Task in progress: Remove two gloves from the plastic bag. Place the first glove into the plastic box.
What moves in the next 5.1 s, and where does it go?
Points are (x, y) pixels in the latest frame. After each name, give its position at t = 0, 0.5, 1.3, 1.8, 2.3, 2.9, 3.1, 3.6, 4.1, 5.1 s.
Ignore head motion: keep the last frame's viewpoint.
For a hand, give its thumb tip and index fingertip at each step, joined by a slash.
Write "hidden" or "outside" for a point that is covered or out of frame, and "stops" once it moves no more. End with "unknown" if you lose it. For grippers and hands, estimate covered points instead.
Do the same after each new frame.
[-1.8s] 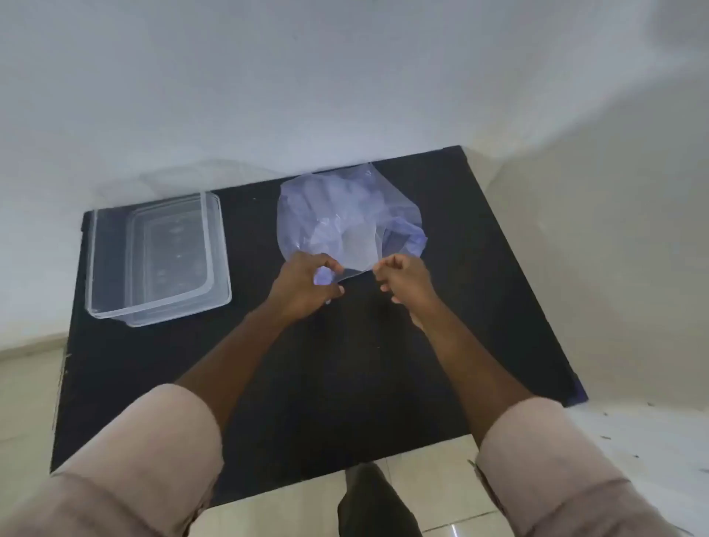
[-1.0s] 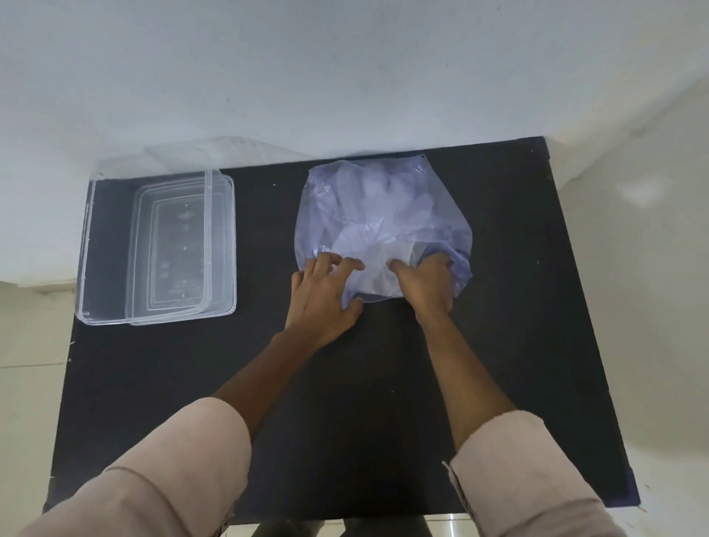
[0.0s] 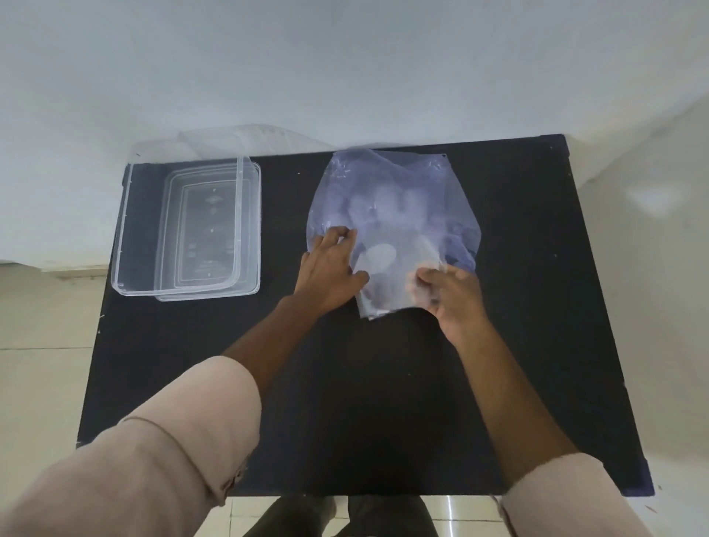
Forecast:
clear plastic glove: (393, 252) (363, 386) (293, 430) (280, 433) (282, 428) (292, 419) (295, 415) (303, 412) (319, 400) (221, 505)
clear plastic glove: (391, 255) (376, 366) (329, 388) (325, 383) (335, 382) stops
left hand: (363, 275)/(351, 231) (303, 373)/(301, 334) (263, 434)/(259, 434) (254, 429)/(262, 433) (244, 471)/(247, 447) (299, 487)/(296, 429) (304, 493)/(301, 434) (302, 501)/(300, 436) (289, 488)/(296, 428) outside/(83, 502)
right hand: (416, 274)/(418, 270) (374, 415)/(372, 413) (318, 459)/(351, 439) (245, 497)/(296, 448) (306, 432)/(310, 437) (318, 423)/(325, 424) (323, 414)/(329, 414) (333, 395)/(336, 394) (340, 374)/(337, 371) (197, 449)/(218, 451)

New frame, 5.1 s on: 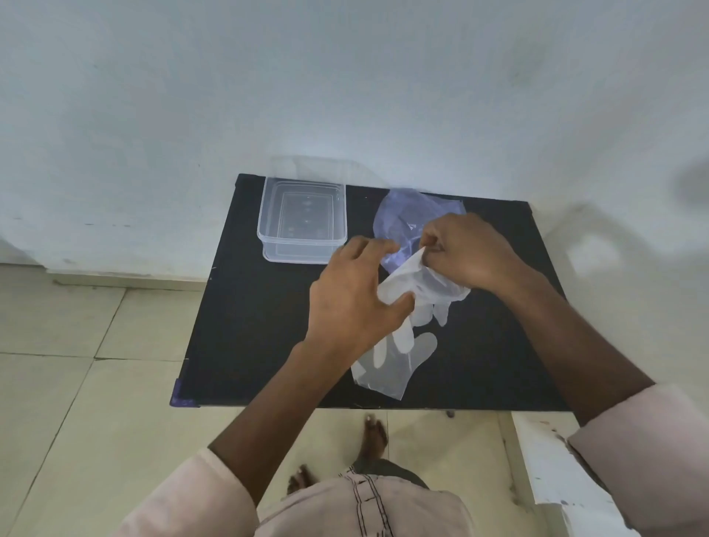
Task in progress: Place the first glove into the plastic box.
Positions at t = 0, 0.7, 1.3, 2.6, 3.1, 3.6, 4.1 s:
clear plastic glove: (421, 288) (381, 287) (365, 290) (303, 139) (301, 152) (303, 198) (303, 210)
left hand: (415, 290)/(394, 244) (370, 247)/(374, 250) (355, 244)/(357, 240) (279, 108)/(288, 107) (280, 174)/(287, 182) (286, 219)/(284, 226) (287, 227)/(283, 232)
right hand: (425, 245)/(428, 253) (402, 290)/(411, 267) (413, 242)/(403, 246) (328, 108)/(321, 106) (321, 166)/(317, 178) (320, 219)/(319, 221) (326, 236)/(321, 235)

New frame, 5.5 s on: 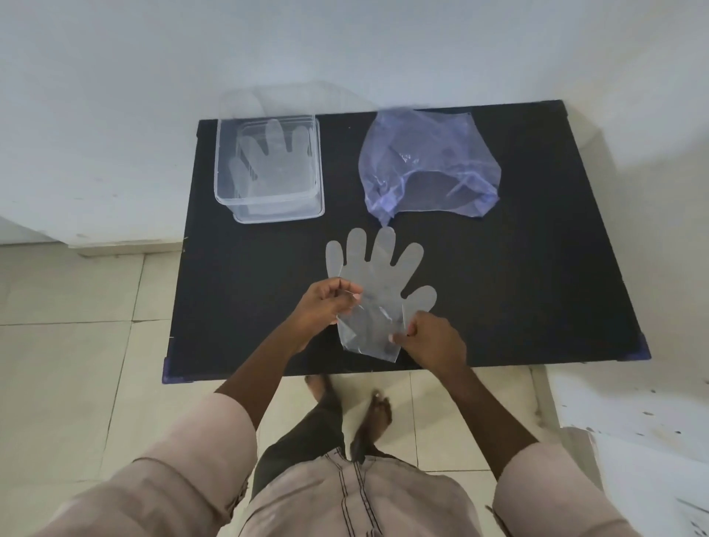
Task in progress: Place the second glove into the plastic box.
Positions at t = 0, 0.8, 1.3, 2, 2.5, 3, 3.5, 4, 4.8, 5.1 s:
clear plastic glove: (374, 299) (370, 280) (370, 275) (373, 271) (362, 258) (354, 268) (372, 262) (379, 258) (348, 229) (308, 206)
left hand: (357, 295)/(361, 294) (358, 332)/(342, 306) (344, 292)/(344, 288) (346, 281)/(333, 244) (339, 224)/(340, 235) (352, 210)/(366, 230) (325, 227)/(315, 201) (345, 223)/(349, 225) (318, 173)/(326, 186) (259, 132)/(274, 146)
right hand: (392, 335)/(409, 334) (392, 307)/(395, 302) (385, 297)/(396, 281) (396, 261)/(398, 265) (374, 253)/(388, 244) (345, 241)/(365, 224) (379, 227)/(368, 225) (405, 218)/(394, 218) (384, 178)/(373, 183) (330, 134)/(321, 143)

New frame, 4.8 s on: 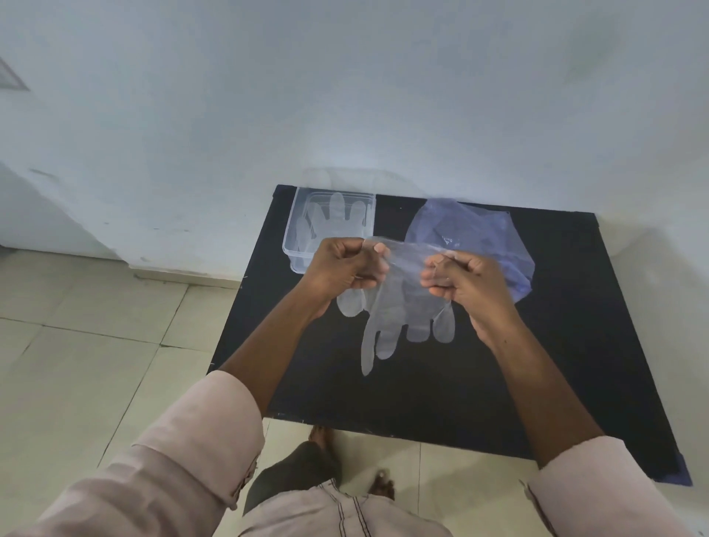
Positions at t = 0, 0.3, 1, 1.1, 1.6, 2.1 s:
clear plastic glove: (399, 293) (366, 268) (320, 122) (318, 115) (333, 190) (332, 213)
left hand: (384, 245)/(387, 256) (341, 207)/(349, 219) (294, 87)/(301, 93) (289, 94)/(297, 99) (310, 216)/(312, 224) (316, 235)/(310, 239)
right hand: (436, 257)/(427, 260) (395, 217)/(388, 222) (348, 92)/(339, 98) (347, 96)/(340, 104) (348, 220)/(346, 224) (347, 243)/(350, 244)

